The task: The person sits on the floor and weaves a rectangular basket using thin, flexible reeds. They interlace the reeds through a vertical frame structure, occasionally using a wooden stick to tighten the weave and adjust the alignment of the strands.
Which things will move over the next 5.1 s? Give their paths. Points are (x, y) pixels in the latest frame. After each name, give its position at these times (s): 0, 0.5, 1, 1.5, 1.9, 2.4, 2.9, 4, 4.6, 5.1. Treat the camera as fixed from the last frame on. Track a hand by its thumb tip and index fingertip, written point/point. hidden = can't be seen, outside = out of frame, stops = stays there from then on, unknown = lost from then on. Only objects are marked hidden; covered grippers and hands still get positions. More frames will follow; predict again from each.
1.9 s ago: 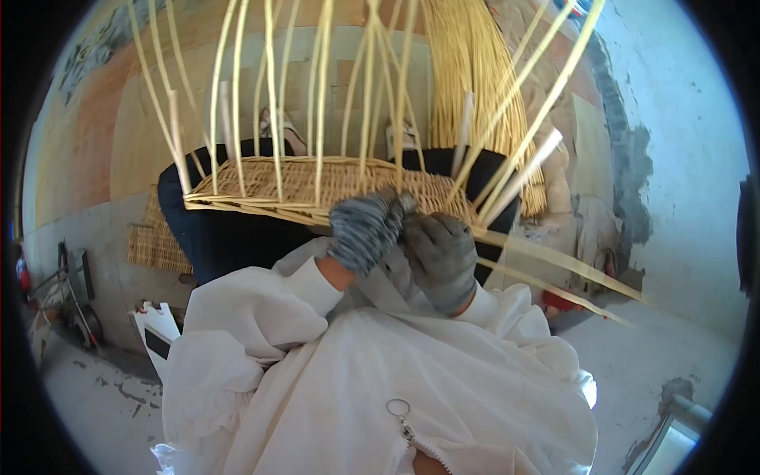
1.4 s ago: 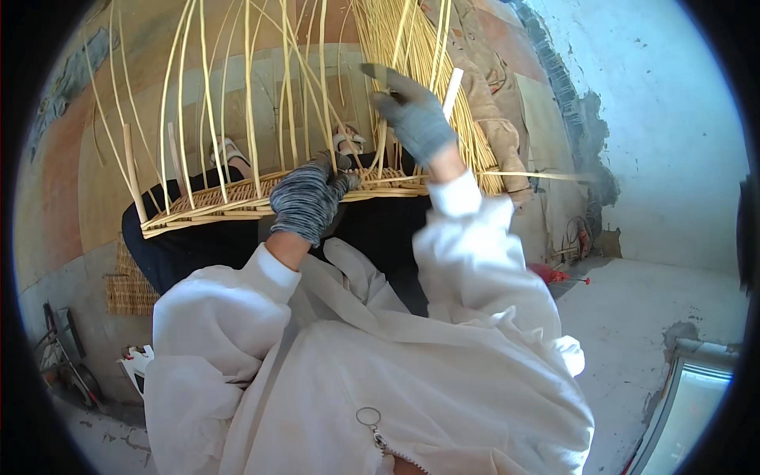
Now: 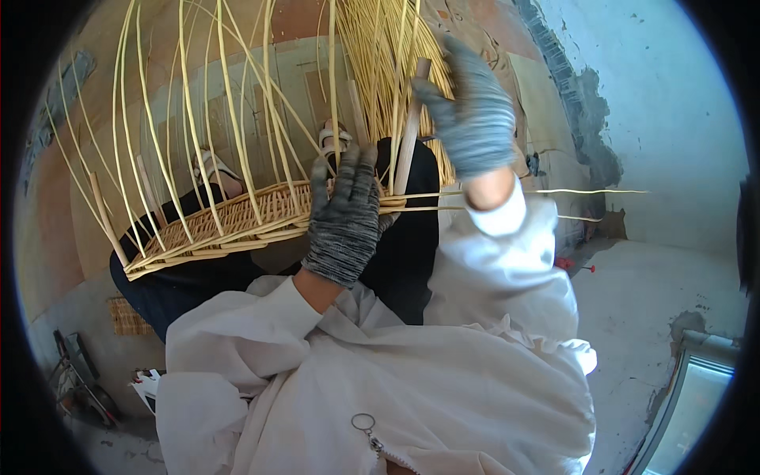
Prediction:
rectangular wicker basket with upright reeds: (261, 216) (244, 214) (249, 241) (240, 238) (223, 243) (249, 225) (231, 229) (236, 225) (264, 232) (244, 232)
left hand: (394, 218)/(376, 174) (426, 202)/(394, 195) (383, 359)/(357, 316) (255, 293)/(249, 257) (206, 282)/(212, 230) (250, 234)/(266, 246) (232, 295)/(249, 263) (231, 244)/(238, 228) (263, 266)/(260, 248) (269, 264)/(262, 252)
right hand: (409, 86)/(417, 61) (433, 230)/(439, 212) (414, 224)/(423, 210) (297, 278)/(290, 252) (252, 317)/(234, 241) (238, 366)/(211, 352) (295, 340)/(284, 320) (390, 120)/(376, 119) (368, 273)/(358, 260) (179, 176)/(176, 115)

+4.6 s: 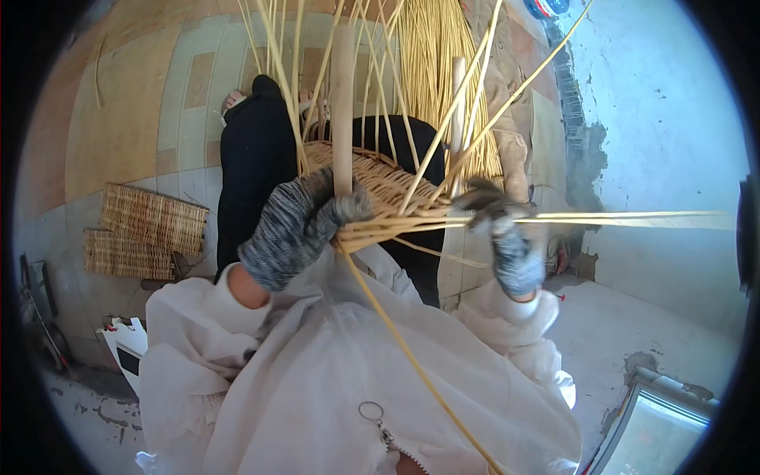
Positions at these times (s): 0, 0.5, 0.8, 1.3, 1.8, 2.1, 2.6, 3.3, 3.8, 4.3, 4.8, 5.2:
rectangular wicker basket with upright reeds: (374, 188) (339, 183) (350, 187) (360, 184) (364, 191) (364, 185) (372, 181) (352, 185) (314, 161) (328, 161) (335, 164) (346, 167)
left hand: (370, 220)/(358, 202) (362, 220)/(352, 207) (353, 215)/(348, 201) (364, 217)/(360, 208) (334, 270)/(349, 214) (363, 258)/(346, 218) (370, 231)/(346, 219) (357, 218)/(333, 221) (262, 198)/(270, 208) (323, 66)/(282, 43) (336, 168)/(315, 152) (339, 160)/(323, 117)
right hand: (499, 239)/(469, 230) (354, 100)/(374, 41) (338, 118)/(324, 118) (389, 238)/(390, 195) (383, 249)/(392, 221) (376, 256)/(382, 225) (469, 116)/(484, 83) (399, 224)/(403, 177) (336, 239)/(341, 214) (341, 209)/(350, 180) (330, 215)/(344, 195) (419, 270)/(419, 250)

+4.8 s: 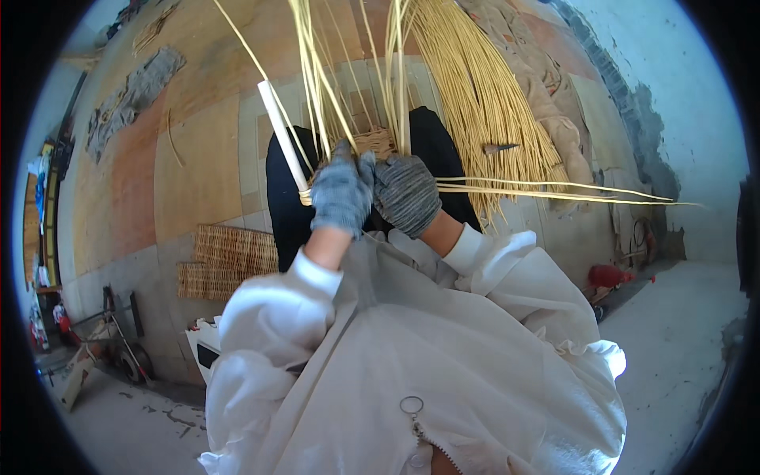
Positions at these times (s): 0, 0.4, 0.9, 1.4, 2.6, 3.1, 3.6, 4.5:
left hand: (363, 156)/(347, 150) (363, 150)/(344, 123) (382, 167)/(376, 155) (384, 165)/(378, 156) (405, 177)/(386, 145) (401, 191)/(392, 162) (336, 149)/(276, 128) (413, 143)/(394, 149)
right hand: (368, 194)/(375, 177) (437, 217)/(439, 204) (375, 77)/(378, 49) (387, 47)/(413, 4) (392, 136)/(411, 133) (393, 139)/(413, 145) (400, 187)/(423, 171) (392, 186)/(416, 177)

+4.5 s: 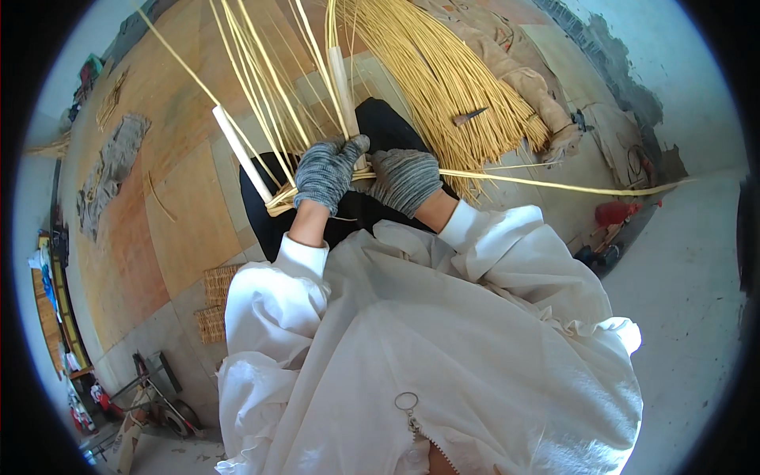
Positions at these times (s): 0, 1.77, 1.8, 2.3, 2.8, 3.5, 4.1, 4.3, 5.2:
rectangular wicker basket with upright reeds: (327, 169) (353, 149) (352, 148) (352, 171) (348, 162) (341, 158) (333, 147) (333, 147) (347, 153)
left hand: (365, 138)/(351, 148) (336, 204)/(327, 191) (323, 201)/(317, 187) (296, 194)/(295, 187) (302, 188)/(302, 183) (302, 188)/(294, 182) (285, 205)/(293, 184) (296, 197)/(298, 181) (315, 193)/(290, 193)
right hand: (357, 184)/(380, 168) (416, 134)/(410, 104) (418, 134)/(411, 106) (402, 163)/(393, 134) (251, 109)/(244, 83) (304, 157)/(306, 155) (330, 201)/(311, 201) (352, 130)/(345, 135) (294, 92)/(276, 78)

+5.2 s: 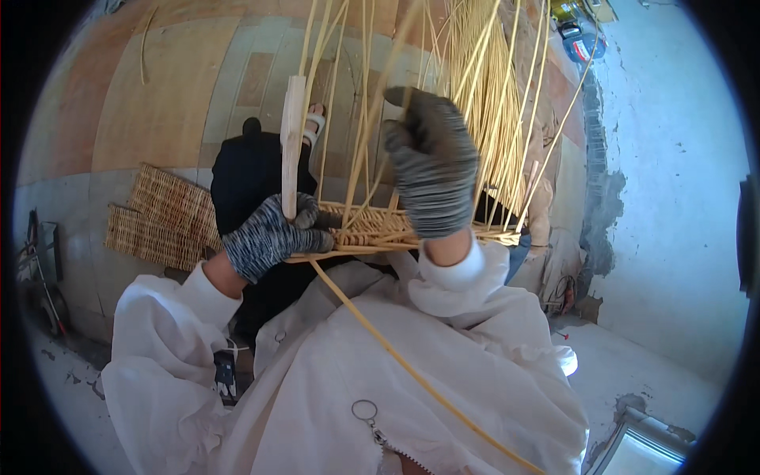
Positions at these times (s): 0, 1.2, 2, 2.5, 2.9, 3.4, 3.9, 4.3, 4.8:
rectangular wicker basket with upright reeds: (392, 230) (383, 236) (370, 233) (377, 232) (387, 236) (404, 213) (387, 208) (412, 225) (410, 219)
left hand: (330, 242)/(303, 224) (319, 245)/(291, 235) (278, 293)/(275, 219) (298, 272)/(264, 233) (345, 242)/(336, 229) (347, 222)/(342, 206) (343, 193)/(330, 182) (345, 222)/(321, 179) (362, 230)/(386, 186)
right hand: (397, 126)/(396, 94) (370, 260)/(375, 230) (354, 268)/(360, 243) (417, 265)/(422, 247) (439, 235)/(435, 229) (431, 230)/(428, 223) (441, 183)/(460, 144) (452, 258)/(460, 233) (434, 248)/(419, 244)

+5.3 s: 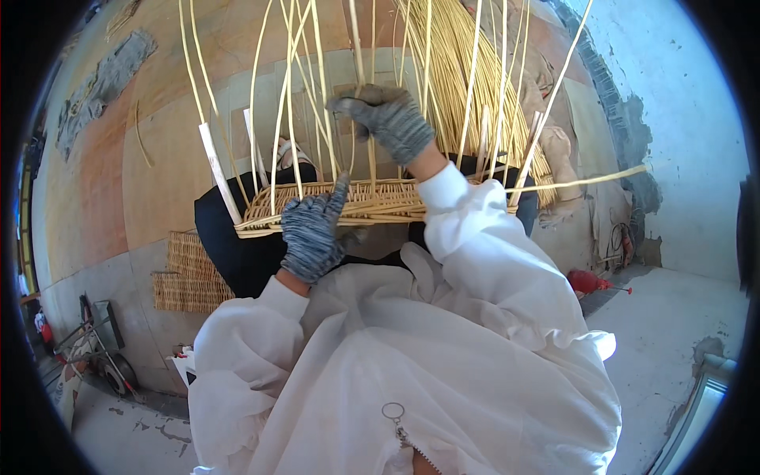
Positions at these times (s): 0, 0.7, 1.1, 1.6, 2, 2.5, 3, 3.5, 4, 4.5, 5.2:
rectangular wicker basket with upright reeds: (374, 202) (377, 203) (384, 198) (384, 204) (386, 203) (404, 207) (412, 196) (406, 198) (395, 203) (415, 192) (414, 190)
single long reed: hidden hidden hidden hidden hidden hidden hidden hidden hidden (553, 224) (585, 251)
left hand: (359, 237)/(341, 182) (365, 229)/(361, 191) (390, 206)/(372, 166) (403, 221)/(390, 182) (415, 189)/(391, 187) (438, 219)/(423, 169) (419, 204)/(433, 176) (409, 231)/(393, 199) (394, 225)/(378, 195) (422, 223)/(408, 194) (438, 223)/(448, 201)
right hand: (339, 123)/(331, 111) (403, 208)/(390, 210) (367, 138)/(360, 115) (475, 213)/(453, 213) (442, 109)/(441, 81) (482, 224)/(495, 188) (459, 202)/(458, 186) (501, 227)/(502, 223) (495, 181)/(494, 181) (538, 233)/(535, 231) (561, 250)/(546, 242)

